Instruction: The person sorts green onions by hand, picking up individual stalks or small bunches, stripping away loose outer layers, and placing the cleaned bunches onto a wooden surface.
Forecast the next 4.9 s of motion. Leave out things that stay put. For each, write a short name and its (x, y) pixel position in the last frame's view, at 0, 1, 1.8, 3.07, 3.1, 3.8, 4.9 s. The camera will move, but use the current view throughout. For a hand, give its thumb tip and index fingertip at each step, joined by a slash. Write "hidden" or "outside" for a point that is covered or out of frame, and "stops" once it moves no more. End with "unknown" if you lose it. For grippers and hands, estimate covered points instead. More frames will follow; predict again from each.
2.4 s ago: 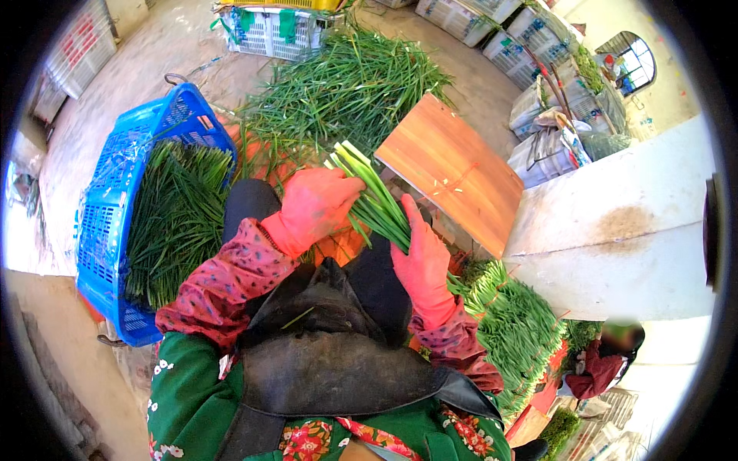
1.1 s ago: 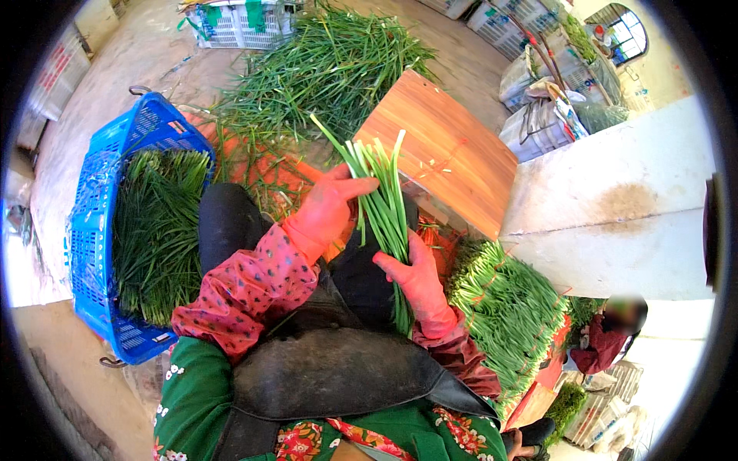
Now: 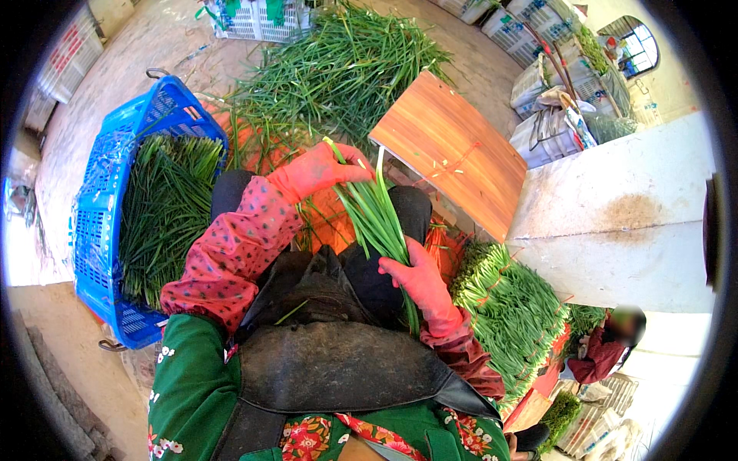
small bunch of green onions: (383, 228) (395, 232) (393, 231) (467, 139) (466, 135) (476, 153) (476, 153)
single green onion stalk: (348, 171) (354, 141) hidden hidden hidden hidden hidden
left hand: (365, 176)/(369, 176) (341, 122)/(343, 118) (393, 168)/(399, 152) (279, 218)/(284, 217) (277, 217)/(281, 215) (243, 236)/(241, 205) (216, 337)/(222, 333)
right hand: (381, 262)/(387, 238) (397, 262)/(398, 244) (396, 249)/(408, 214) (471, 153)/(477, 135) (471, 150)/(476, 132) (282, 227)/(280, 221) (313, 230)/(315, 230)

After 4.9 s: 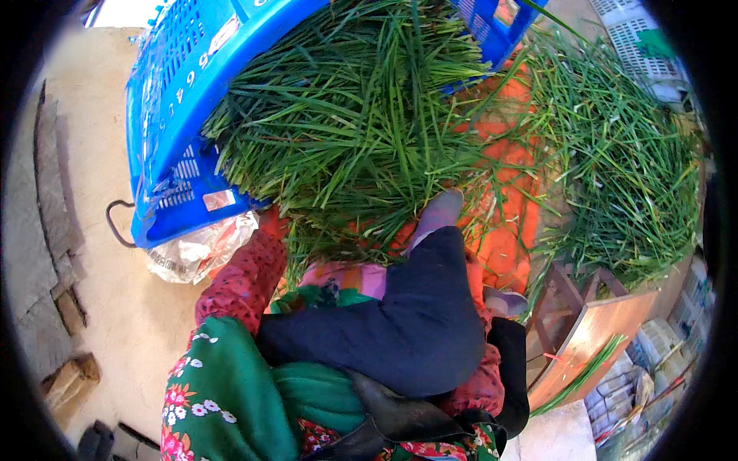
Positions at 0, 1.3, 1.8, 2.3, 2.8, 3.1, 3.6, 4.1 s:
large bundle of green onions: (415, 75) (404, 60) (437, 100) (433, 103) (539, 152) (519, 135) (534, 137) (546, 139)
left hand: (265, 206)/(274, 206) (422, 6)/outside (450, 91)/(435, 76) (442, 63)/(422, 53) (534, 130)/(520, 113) (533, 103)/(529, 87) (518, 147)/(531, 122) (540, 172)/(556, 163)
right hand: (454, 250)/(454, 245) (463, 139)/(461, 128) (448, 101)/(454, 89) (450, 124)/(453, 119) (528, 181)/(531, 147) (546, 158)/(542, 162) (559, 164)/(551, 154) (537, 214)/(534, 210)

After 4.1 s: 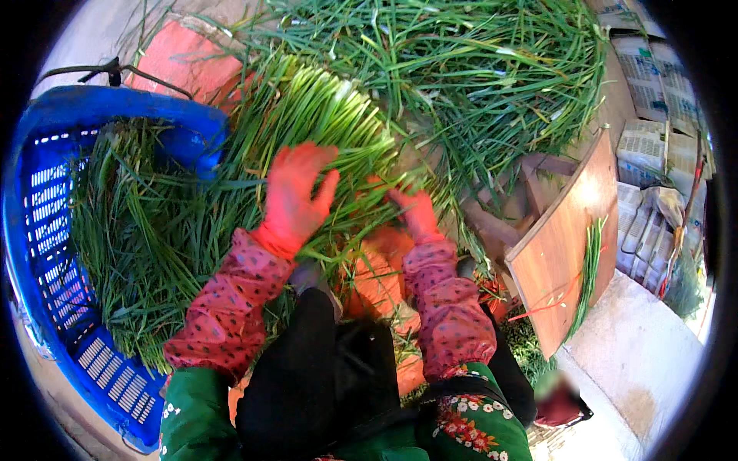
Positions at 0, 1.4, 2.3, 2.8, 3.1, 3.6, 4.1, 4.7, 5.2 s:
handful of green onions: hidden (305, 234) (301, 205) (298, 204) (309, 205) (331, 243) (319, 237) stops
left hand: (329, 176)/(335, 151) (318, 233)/(315, 223) (319, 188)/(322, 191) (319, 192)/(323, 193) (327, 190)/(332, 181) (358, 215)/(372, 218) (341, 210)/(351, 205) (334, 188)/(342, 181) (348, 211)/(349, 207)
right hand: (396, 189)/(394, 183) (303, 254)/(305, 243) (439, 220)/(449, 212) (375, 140)/(375, 135) (401, 168)/(397, 164) (375, 201)/(367, 191) (419, 187)/(419, 193) (327, 223)/(318, 207) (398, 176)/(405, 187)

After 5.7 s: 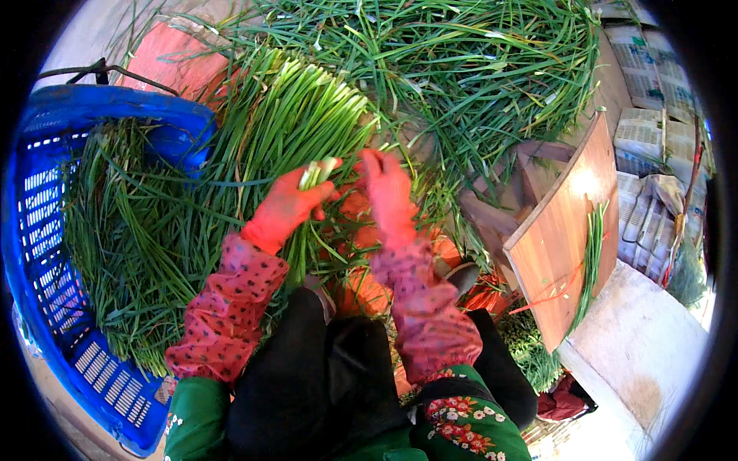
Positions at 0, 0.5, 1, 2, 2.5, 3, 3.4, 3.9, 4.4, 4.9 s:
handful of green onions: (302, 219) (302, 204) (320, 197) (320, 217) (280, 235) (283, 289) (289, 230) (334, 214) (321, 209) (310, 201)
left hand: (332, 188)/(337, 167) (329, 171)/(331, 159) (342, 179)/(343, 161) (343, 202)/(333, 191) (312, 190)/(317, 154) (323, 291)/(338, 282) (323, 202)/(320, 196) (365, 192)/(362, 175) (353, 177)/(353, 166) (344, 162)/(341, 152)
right hand: (364, 157)/(365, 159) (375, 140)/(375, 141) (363, 176)/(368, 181) (384, 175)/(387, 166) (415, 224)/(423, 218) (351, 101)/(365, 103) (392, 148)/(385, 152) (424, 164)/(414, 158) (391, 169)/(384, 179) (428, 158)/(409, 165)

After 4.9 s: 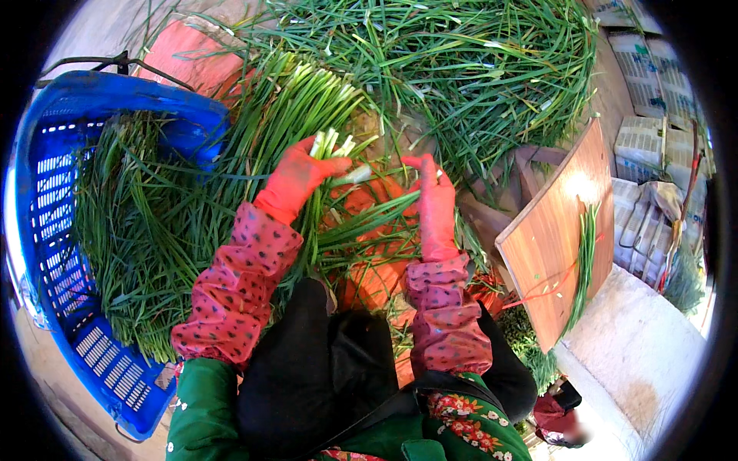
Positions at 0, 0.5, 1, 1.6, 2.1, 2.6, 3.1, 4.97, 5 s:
handful of green onions: (315, 194) (325, 204) (271, 189) (321, 214) (320, 185) (289, 207) (291, 210) (303, 207) (302, 204)
left hand: (348, 158)/(345, 149) (357, 176)/(351, 166) (288, 129)/(284, 132) (345, 191)/(351, 185) (340, 173)/(336, 155) (307, 182)/(316, 157) (309, 182)/(308, 167) (324, 180)/(329, 151) (321, 176)/(326, 145)
right hand: (425, 157)/(407, 164) (368, 168)/(367, 170) (430, 193)/(445, 191) (348, 155)/(353, 155) (354, 166)/(352, 155) (318, 103)/(324, 105) (394, 162)/(390, 156) (387, 137)/(384, 145) (386, 134)/(384, 142)

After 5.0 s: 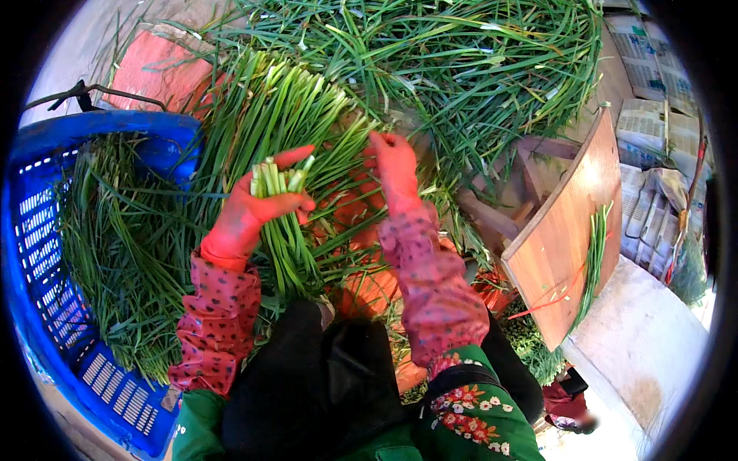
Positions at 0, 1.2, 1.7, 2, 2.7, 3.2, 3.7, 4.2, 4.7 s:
handful of green onions: (283, 228) (310, 203) (311, 205) (311, 204) (319, 209) (311, 217) (312, 247) (409, 175) (365, 432)
left hand: (300, 197)/(306, 158) (328, 164)/(332, 155) (331, 173)/(334, 152) (334, 163)/(333, 143) (342, 173)/(340, 155) (334, 189)/(338, 175) (328, 227)/(339, 203) (231, 217)/(230, 205) (338, 406)/(466, 388)
right hand: (375, 134)/(374, 142) (371, 191)/(364, 158) (352, 157)/(345, 139) (375, 163)/(378, 151) (388, 167)/(396, 164) (308, 166)/(305, 140) (293, 220)/(296, 199) (554, 112)/(561, 119) outside

